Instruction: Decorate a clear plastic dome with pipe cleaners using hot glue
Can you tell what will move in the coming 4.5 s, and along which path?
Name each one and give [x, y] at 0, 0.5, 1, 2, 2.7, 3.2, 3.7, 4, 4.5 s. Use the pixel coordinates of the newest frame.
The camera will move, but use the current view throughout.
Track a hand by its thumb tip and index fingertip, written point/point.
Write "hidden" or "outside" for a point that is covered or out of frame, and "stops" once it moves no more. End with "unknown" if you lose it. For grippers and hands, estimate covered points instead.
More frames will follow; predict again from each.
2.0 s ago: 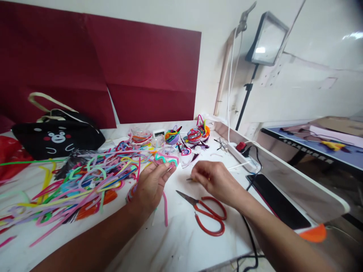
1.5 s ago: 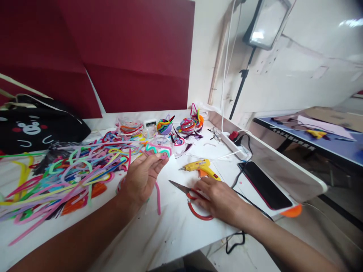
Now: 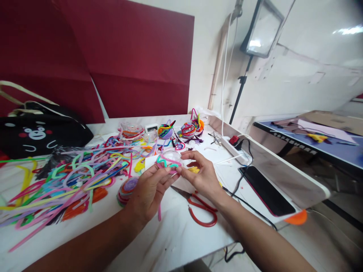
yellow hot glue gun: [194, 170] [194, 170] [194, 170] [194, 170] [201, 171] [206, 155] [217, 162] [218, 166] [215, 171]
left hand: [172, 169]/[166, 169] [177, 171]/[171, 161] [177, 171]/[170, 165] [169, 165]/[165, 163] [171, 165]/[166, 164] [171, 164]/[166, 162] [172, 166]/[165, 166] [171, 166]/[166, 164] [172, 166]/[168, 164]
right hand: [178, 167]/[181, 159] [176, 170]/[180, 162] [175, 171]/[182, 157] [199, 202]/[197, 199] [207, 182]/[210, 178] [210, 169]/[212, 162] [215, 176]/[220, 167] [212, 181]/[219, 173] [206, 185]/[210, 177]

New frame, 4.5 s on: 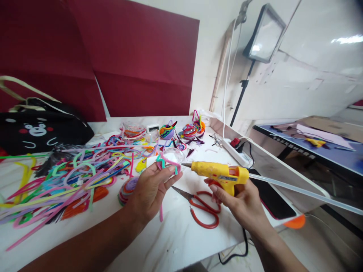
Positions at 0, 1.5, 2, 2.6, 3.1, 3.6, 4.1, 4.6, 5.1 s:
yellow hot glue gun: [221, 172] [214, 176] [214, 177] [214, 179] [216, 182] [224, 169] [206, 165] [214, 169] [214, 169]
right hand: [211, 186]/[213, 178] [207, 189]/[208, 184] [209, 190]/[208, 187] [211, 192]/[209, 188] [211, 193]/[213, 187] [213, 182]/[218, 184] [207, 170]/[210, 167] [179, 177]/[183, 156] [176, 171]/[180, 155]

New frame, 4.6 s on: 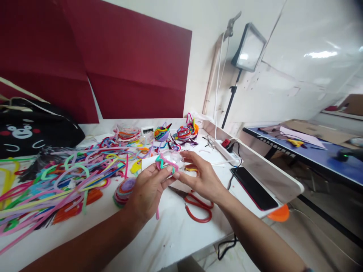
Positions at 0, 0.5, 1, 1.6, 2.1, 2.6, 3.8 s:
clear plastic dome with pink and green pipe cleaners: [170, 162] [169, 162] [170, 166] [174, 167] [172, 171] [168, 175] [169, 179]
left hand: [175, 167]/[171, 166] [174, 166]/[169, 166] [173, 171]/[169, 165] [164, 167]/[171, 164] [163, 169]/[164, 171] [160, 174]/[164, 175] [169, 190]/[168, 173]
right hand: [175, 174]/[178, 155] [172, 170]/[175, 155] [174, 174]/[177, 160] [178, 174]/[183, 157] [180, 176]/[183, 159] [178, 181]/[180, 161] [179, 183]/[181, 162]

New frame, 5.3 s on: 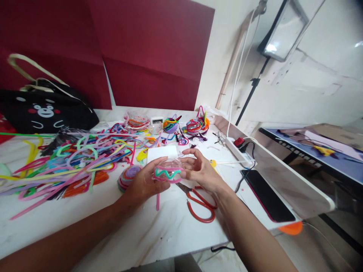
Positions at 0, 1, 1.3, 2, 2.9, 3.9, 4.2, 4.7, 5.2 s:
clear plastic dome with pink and green pipe cleaners: [168, 172] [168, 174] [168, 174] [169, 177] [169, 180] [170, 178] [170, 177] stops
left hand: [172, 182]/[167, 159] [172, 180]/[170, 162] [174, 181]/[171, 164] [173, 185]/[171, 168] [173, 189]/[174, 170] [171, 184]/[173, 170] [172, 183]/[173, 170] [171, 178]/[170, 166] [172, 179]/[171, 166]
right hand: [180, 175]/[185, 154] [177, 179]/[183, 157] [177, 181]/[183, 157] [179, 184]/[183, 158] [180, 186]/[182, 159] [180, 179]/[182, 159] [182, 177]/[183, 159] [195, 153]/[196, 154] [211, 190]/[209, 190]

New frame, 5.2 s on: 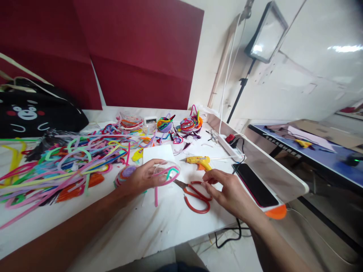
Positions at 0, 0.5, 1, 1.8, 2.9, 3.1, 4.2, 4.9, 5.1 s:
clear plastic dome with pink and green pipe cleaners: [167, 172] [166, 169] [163, 166] [161, 164] [161, 165] [161, 166] [164, 172] stops
yellow hot glue gun: [200, 161] [200, 161] [200, 161] [201, 155] [207, 157] [208, 159] [207, 167] stops
left hand: [169, 176]/[167, 165] [167, 173]/[165, 162] [164, 168]/[164, 161] [161, 167]/[162, 157] [159, 175]/[159, 154] [159, 177]/[158, 154] [164, 183]/[162, 158] stops
right hand: [205, 183]/[203, 184] [203, 196]/[193, 191] [201, 184]/[198, 176] [211, 163]/[211, 156] [207, 176]/[208, 167] [208, 179]/[211, 171] [214, 189]/[214, 172] [214, 187]/[213, 173] [214, 188]/[213, 175]

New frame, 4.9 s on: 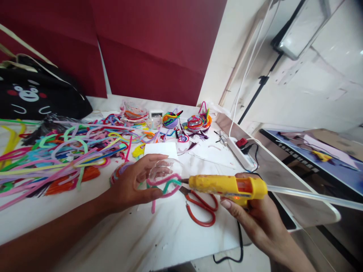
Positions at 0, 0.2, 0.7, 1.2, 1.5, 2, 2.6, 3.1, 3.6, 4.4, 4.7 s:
yellow hot glue gun: [228, 187] [228, 186] [230, 187] [234, 187] [232, 188] [230, 191] [231, 187] [233, 189] [230, 192] [235, 195] [233, 195]
right hand: [224, 202]/[225, 186] [224, 204]/[224, 188] [226, 203]/[228, 182] [228, 206]/[234, 184] [227, 205]/[233, 183] [227, 206]/[231, 184] [226, 205]/[234, 175] [227, 206]/[232, 181] [226, 206]/[227, 191] [230, 210]/[230, 198] [226, 208]/[226, 196]

